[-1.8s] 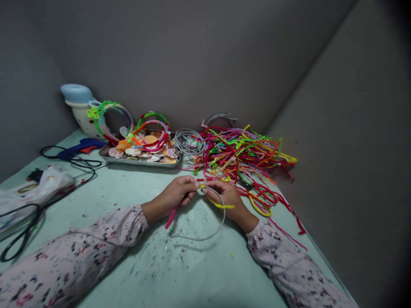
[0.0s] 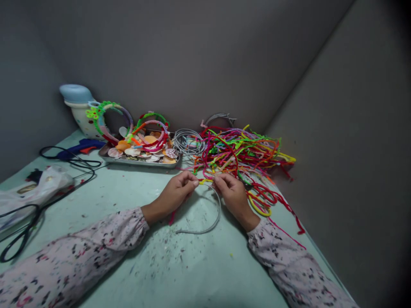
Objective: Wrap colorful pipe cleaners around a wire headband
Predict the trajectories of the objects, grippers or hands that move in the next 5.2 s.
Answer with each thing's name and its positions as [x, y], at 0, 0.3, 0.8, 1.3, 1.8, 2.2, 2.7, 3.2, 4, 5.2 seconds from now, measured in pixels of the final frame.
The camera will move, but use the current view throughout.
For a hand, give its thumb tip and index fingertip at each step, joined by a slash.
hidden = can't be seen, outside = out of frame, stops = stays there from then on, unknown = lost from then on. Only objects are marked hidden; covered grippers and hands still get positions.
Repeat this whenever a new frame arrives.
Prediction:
partly wrapped wire headband: [211, 187] [211, 188] [211, 189] [211, 189] [211, 190] [211, 190] [210, 192] [211, 194] [212, 202] [212, 207]
yellow pipe cleaner: [208, 181] [210, 180] [214, 175] [219, 175] [220, 180] [220, 180] [219, 189] [220, 193] [221, 211] [224, 218]
left hand: [199, 181]/[196, 185] [200, 184]/[199, 186] [201, 185]/[199, 188] [201, 184]/[198, 188] [200, 184]/[197, 187] [200, 183]/[199, 186] [200, 184]/[200, 190] [200, 191]/[201, 192] [202, 197]/[202, 200] [202, 205]/[200, 203]
right hand: [216, 177]/[213, 182] [208, 180]/[204, 190] [207, 183]/[205, 187] [206, 184]/[205, 189] [205, 188]/[203, 187] [206, 188]/[202, 187] [207, 190]/[203, 188] [206, 191]/[201, 189] [206, 199]/[203, 197] [208, 203]/[207, 205]

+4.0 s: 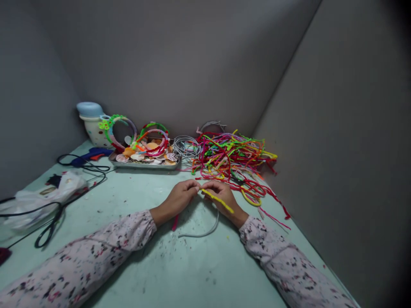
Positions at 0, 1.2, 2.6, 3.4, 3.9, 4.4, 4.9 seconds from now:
partly wrapped wire headband: [209, 192] [209, 197] [209, 201] stops
yellow pipe cleaner: [217, 199] [219, 205] [211, 218] stops
right hand: [204, 191]/[201, 190] [206, 193]/[205, 195] [203, 196]/[204, 201] [204, 198]/[203, 199] [204, 200]/[203, 200] [203, 199]/[203, 200] [203, 195]/[204, 199]

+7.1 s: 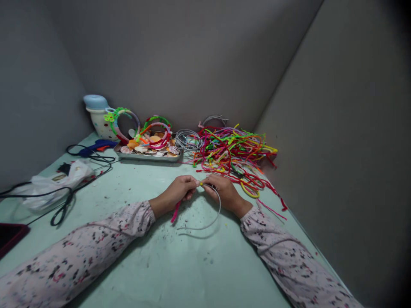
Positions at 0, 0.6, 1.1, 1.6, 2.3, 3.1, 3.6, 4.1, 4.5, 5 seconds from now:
yellow pipe cleaner: [202, 184] [200, 184] [204, 180] [202, 178] [207, 175] [212, 173] [214, 176] [212, 184] [213, 183] [209, 196]
right hand: [205, 186]/[201, 186] [208, 186]/[202, 187] [207, 183]/[203, 177] [206, 174]/[202, 182] [203, 179]/[202, 181] [204, 180]/[202, 182] [204, 183]/[200, 185] stops

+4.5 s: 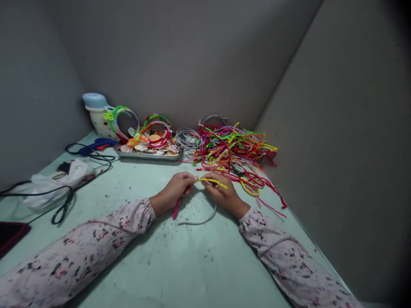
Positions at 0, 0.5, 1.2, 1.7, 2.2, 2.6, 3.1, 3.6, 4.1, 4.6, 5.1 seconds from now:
yellow pipe cleaner: [213, 181] [210, 194] [207, 198] [206, 200] [206, 200] [201, 184] [201, 178] [201, 174] stops
left hand: [199, 179]/[194, 183] [199, 180]/[194, 184] [199, 181]/[195, 185] [201, 181]/[196, 186] [201, 182]/[195, 186] [200, 182]/[195, 186] [198, 177]/[194, 181] [197, 172]/[194, 174] [196, 176]/[195, 178] [196, 171]/[198, 181] [197, 173]/[200, 179]
right hand: [205, 183]/[201, 181] [207, 184]/[201, 184] [206, 183]/[202, 184] [203, 182]/[202, 184] [203, 183]/[202, 187] [203, 184]/[203, 185] [204, 179]/[204, 179] [209, 174]/[207, 177] [207, 176]/[207, 181] [209, 175]/[208, 178] [211, 175]/[209, 179]

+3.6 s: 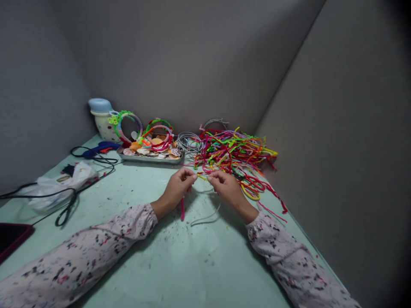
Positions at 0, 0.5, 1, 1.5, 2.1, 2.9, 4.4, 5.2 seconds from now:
yellow pipe cleaner: [202, 177] [202, 180] [202, 178] [201, 178] [209, 173] [207, 169] [205, 166] [208, 169]

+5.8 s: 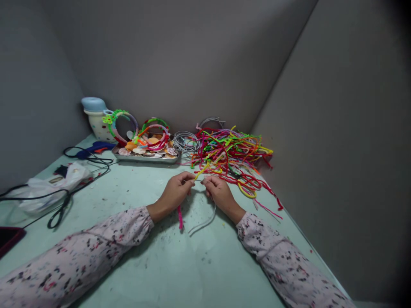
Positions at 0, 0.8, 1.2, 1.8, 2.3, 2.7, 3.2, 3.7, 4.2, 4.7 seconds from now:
yellow pipe cleaner: [204, 169] [204, 175] [201, 184] [200, 184] [202, 188] [203, 196] [201, 198] [198, 198] [196, 198] [194, 196]
left hand: [195, 182]/[197, 179] [194, 183]/[197, 181] [193, 185]/[197, 184] [195, 179]/[193, 187] [197, 181]/[191, 190] [198, 183]/[192, 190] [198, 183]/[194, 188] stops

